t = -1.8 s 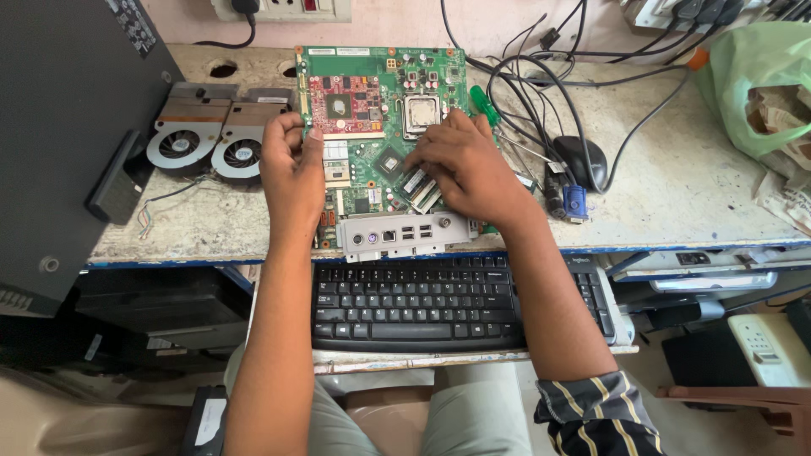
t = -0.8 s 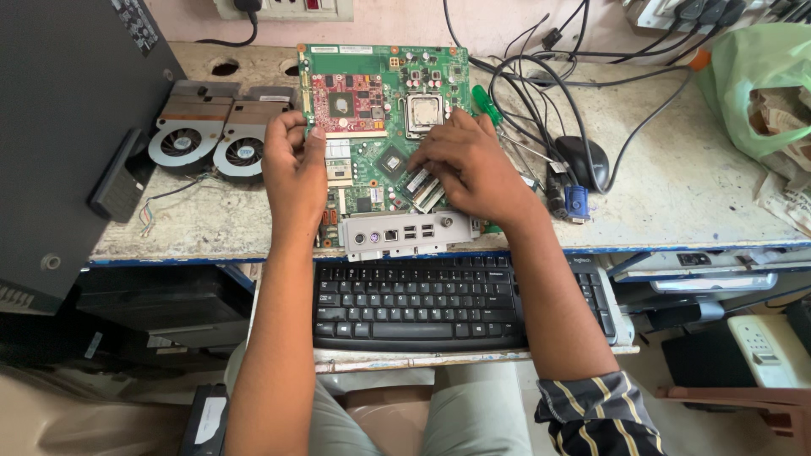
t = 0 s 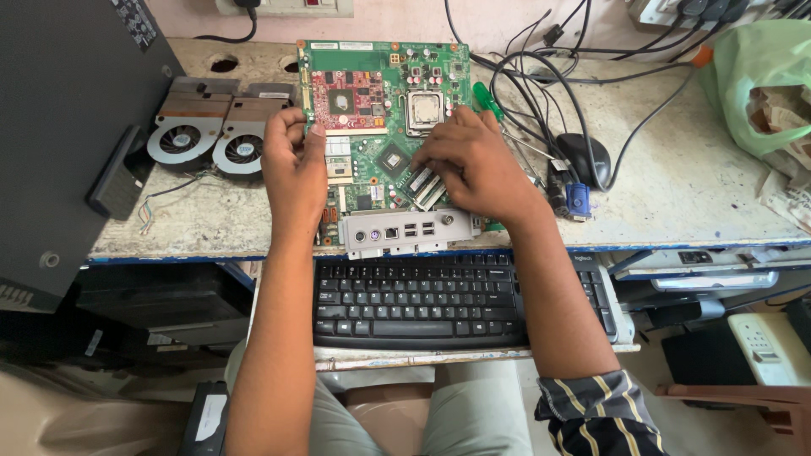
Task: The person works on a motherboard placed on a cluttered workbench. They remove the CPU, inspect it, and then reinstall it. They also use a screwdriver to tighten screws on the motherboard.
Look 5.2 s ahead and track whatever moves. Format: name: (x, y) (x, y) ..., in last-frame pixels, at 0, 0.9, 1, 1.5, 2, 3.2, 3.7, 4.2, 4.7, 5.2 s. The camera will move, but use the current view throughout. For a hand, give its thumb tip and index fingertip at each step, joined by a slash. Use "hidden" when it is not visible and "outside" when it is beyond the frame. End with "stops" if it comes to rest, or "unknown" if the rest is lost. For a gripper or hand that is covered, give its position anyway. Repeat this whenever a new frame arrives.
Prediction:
right hand: (443, 171)/(419, 168) (434, 184)/(418, 173) (433, 184)/(418, 173) (439, 171)/(422, 150) (514, 189)/(516, 164) (438, 181)/(415, 183) (439, 182)/(420, 182) (438, 183)/(418, 184) (444, 185)/(421, 184) (446, 187)/(427, 183)

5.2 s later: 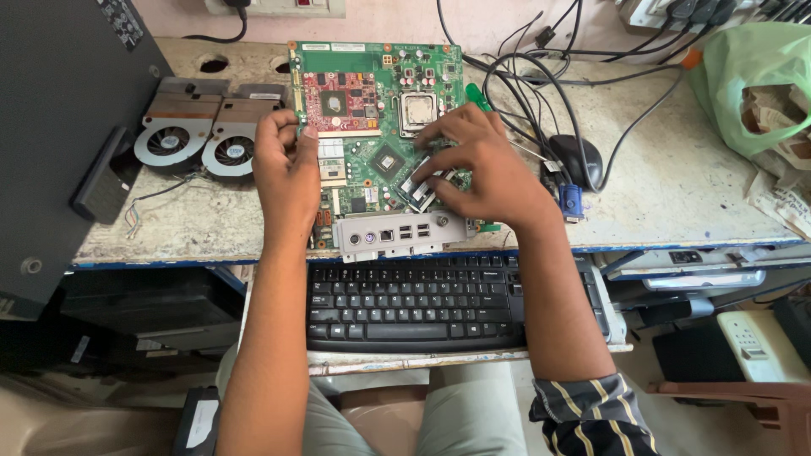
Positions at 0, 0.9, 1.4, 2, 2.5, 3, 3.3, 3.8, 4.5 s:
green motherboard: (381, 147) (383, 148) (382, 147) (383, 147) (383, 145) (392, 139) (397, 137) (393, 136) (384, 131)
left hand: (311, 130)/(302, 120) (312, 128)/(303, 117) (313, 129)/(304, 118) (314, 127)/(304, 118) (311, 127)/(301, 115) (314, 125)/(302, 111) (314, 125)/(300, 110) (313, 126)/(300, 109) (309, 124)/(292, 103)
right hand: (439, 188)/(420, 185) (441, 192)/(419, 184) (435, 192)/(422, 184) (420, 199)/(419, 180) (412, 187)/(449, 75) (508, 79)/(480, 80) (456, 111)/(479, 86) (386, 153)/(404, 108) (388, 157)/(397, 101)

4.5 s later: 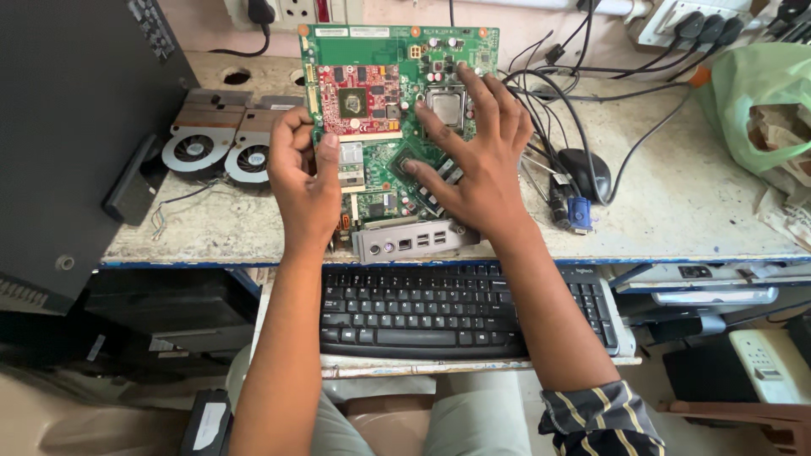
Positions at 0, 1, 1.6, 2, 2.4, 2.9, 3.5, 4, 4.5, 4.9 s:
right hand: (406, 165)/(416, 112) (403, 174)/(408, 108) (404, 172)/(412, 106) (398, 166)/(415, 100) (387, 191)/(413, 103) (387, 196)/(413, 105) (392, 200)/(410, 109) (397, 187)/(416, 103) (442, 110)/(481, 35) (417, 97)/(399, 3)

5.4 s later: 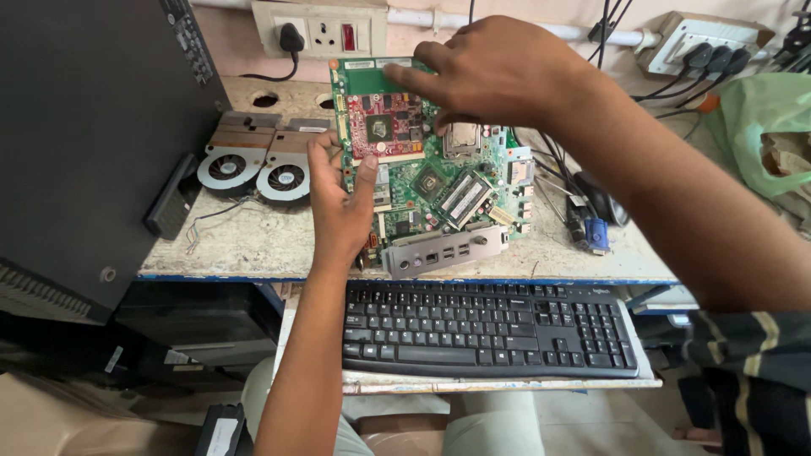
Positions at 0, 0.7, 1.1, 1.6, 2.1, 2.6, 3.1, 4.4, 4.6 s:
left hand: (374, 154)/(351, 133) (374, 153)/(351, 132) (375, 153)/(351, 133) (373, 154)/(349, 135) (362, 154)/(354, 139) (312, 166)/(349, 137) (315, 165)/(348, 134) (327, 160)/(353, 135) (326, 160)/(353, 134)
right hand: (440, 131)/(392, 71) (440, 110)/(426, 84) (430, 122)/(424, 75) (410, 126)/(421, 79) (495, 141)/(531, 104) (463, 229)/(466, 176) (497, 171)/(503, 154) (489, 180)/(493, 156) (488, 179)/(494, 156)

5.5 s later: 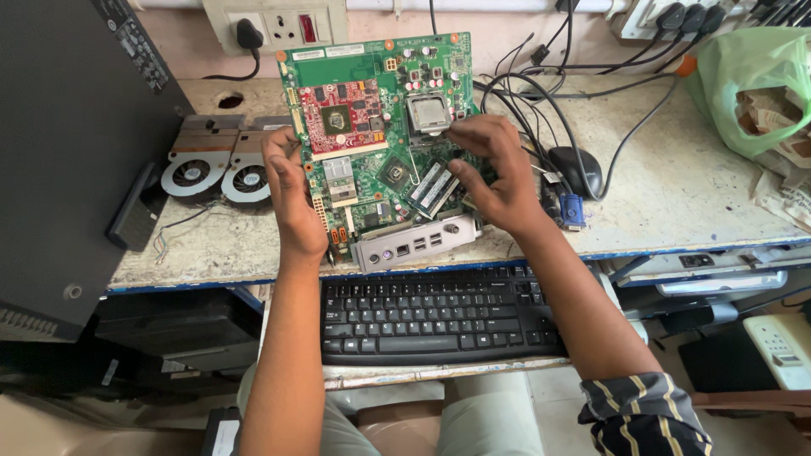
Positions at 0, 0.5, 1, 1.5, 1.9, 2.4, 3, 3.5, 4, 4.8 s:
green motherboard: (389, 152) (392, 151) (394, 153) (390, 160) (389, 176) (392, 188) (398, 197) stops
square CPU chip: (428, 113) (430, 110) (425, 81) (415, 88) (406, 105) (408, 120) (408, 135) (412, 142) (409, 154) (414, 149)
left hand: (273, 161)/(305, 132) (278, 158)/(308, 132) (283, 158)/(310, 135) (303, 147)/(309, 146) (311, 161)/(312, 153) (320, 167)/(314, 166) (337, 170)/(320, 184) (334, 183)/(317, 184) (351, 167)/(339, 155) (409, 160)/(407, 147)
right hand: (452, 163)/(457, 127) (451, 138)/(452, 108) (438, 73)/(442, 56) (427, 77)/(432, 60) (417, 94)/(421, 82) (421, 108)/(426, 93) (419, 129)/(427, 106) (422, 134)/(427, 110) (417, 148)/(413, 131) (415, 140)/(415, 128)

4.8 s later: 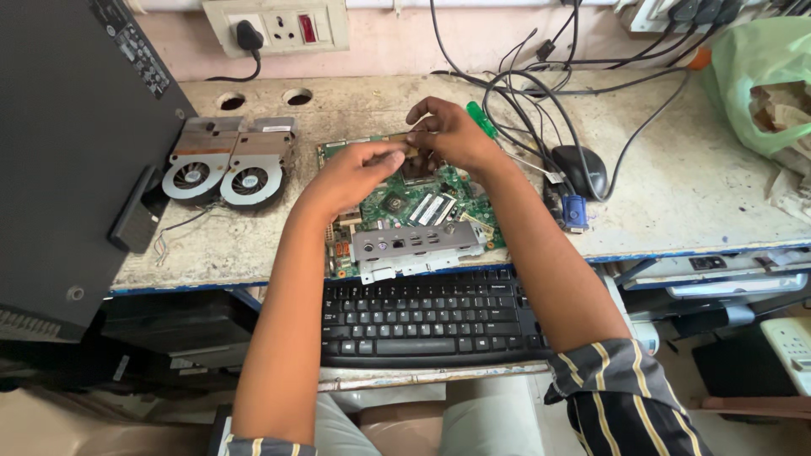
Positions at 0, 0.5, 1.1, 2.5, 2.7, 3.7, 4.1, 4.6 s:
square CPU chip: (409, 149) (367, 123) (405, 145) (452, 234) (453, 229) (420, 165) (416, 156) (428, 182)
left hand: (403, 161)/(402, 148) (364, 136)/(352, 118) (391, 155)/(383, 124) (459, 271)/(433, 207) (460, 268)/(438, 201) (430, 190)/(399, 149) (424, 174)/(402, 135) (442, 212)/(411, 151)
right hand: (410, 141)/(410, 128) (421, 127)/(419, 116) (412, 139)/(404, 124) (416, 214)/(400, 204) (410, 215)/(394, 201) (416, 228)/(407, 206) (405, 206)/(393, 186) (399, 205)/(389, 182)

